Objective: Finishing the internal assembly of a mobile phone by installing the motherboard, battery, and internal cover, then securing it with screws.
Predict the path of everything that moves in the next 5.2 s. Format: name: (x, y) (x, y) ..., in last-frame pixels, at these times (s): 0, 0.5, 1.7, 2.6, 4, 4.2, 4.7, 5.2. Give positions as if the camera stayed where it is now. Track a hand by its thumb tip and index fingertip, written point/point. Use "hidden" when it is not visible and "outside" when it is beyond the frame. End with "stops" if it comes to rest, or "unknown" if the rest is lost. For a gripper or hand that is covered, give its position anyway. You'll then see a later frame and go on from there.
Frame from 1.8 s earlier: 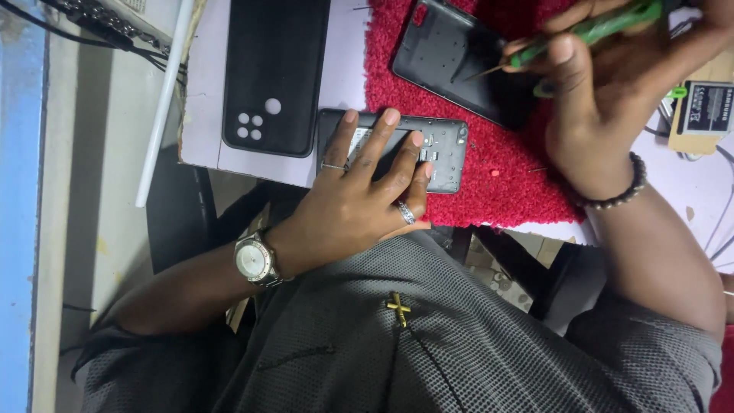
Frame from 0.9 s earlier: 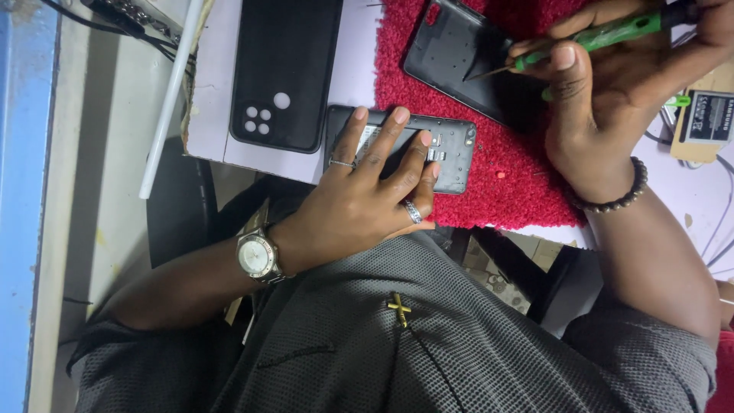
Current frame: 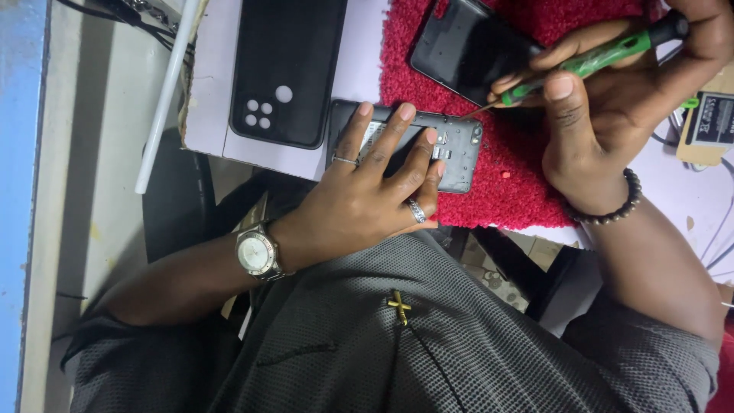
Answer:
green-handled screwdriver: (577, 68) (562, 65) (516, 106) (522, 105) (523, 96) (513, 121) (596, 20) (549, 19)
grey phone with open back: (404, 147) (403, 147) (404, 147) (403, 147) (404, 149) (404, 149) (422, 169) (414, 173)
left hand: (447, 218)/(441, 168) (446, 214)/(438, 167) (440, 223)/(439, 169) (437, 230)/(444, 168) (440, 230)/(446, 168) (439, 230)/(444, 168) (434, 219)/(421, 206) (435, 231)/(445, 213)
right hand: (559, 68)/(676, 2) (544, 68)/(646, 4) (465, 147)/(521, 89) (479, 133)/(525, 69) (480, 128)/(528, 59) (474, 141)/(486, 99) outside/(624, 5) outside

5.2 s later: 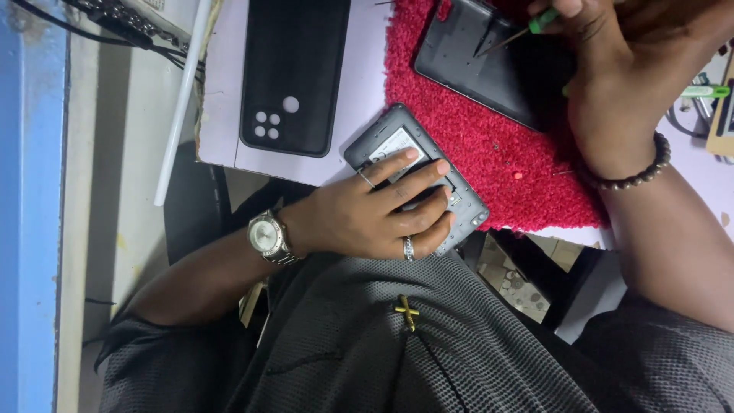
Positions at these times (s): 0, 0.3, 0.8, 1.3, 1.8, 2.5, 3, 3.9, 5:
green-handled screwdriver: (546, 18) (537, 22) (586, 28) (556, 108) (552, 109) (550, 112) (548, 146) (555, 166) (545, 141)
left hand: (440, 237)/(448, 219) (435, 280)/(450, 217) (438, 246)/(440, 206) (434, 211)/(428, 209) (420, 229)/(430, 204) (424, 294)/(430, 204) (436, 191)/(424, 188) (431, 188)/(422, 190) (445, 258)/(423, 193)
right hand: outside outside (569, 13)/outside (502, 122)/(623, 46) (497, 133)/(634, 66) (495, 126)/(584, 61) (485, 161)/(523, 156) (496, 199)/(484, 170) (494, 144)/(569, 113)

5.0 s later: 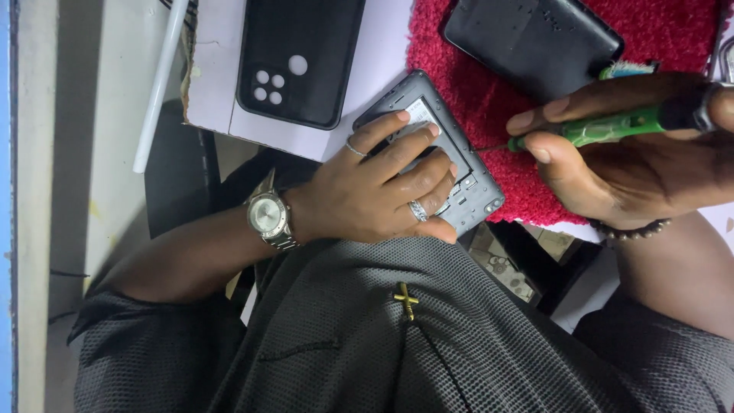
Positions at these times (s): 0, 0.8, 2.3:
green-handled screwdriver: (602, 128) (603, 125) (544, 176)
left hand: (463, 248)/(445, 176) (455, 260)/(443, 167) (451, 196)/(451, 169)
right hand: (533, 127)/(648, 96) (548, 117)/(652, 134) (514, 200)/(533, 165)

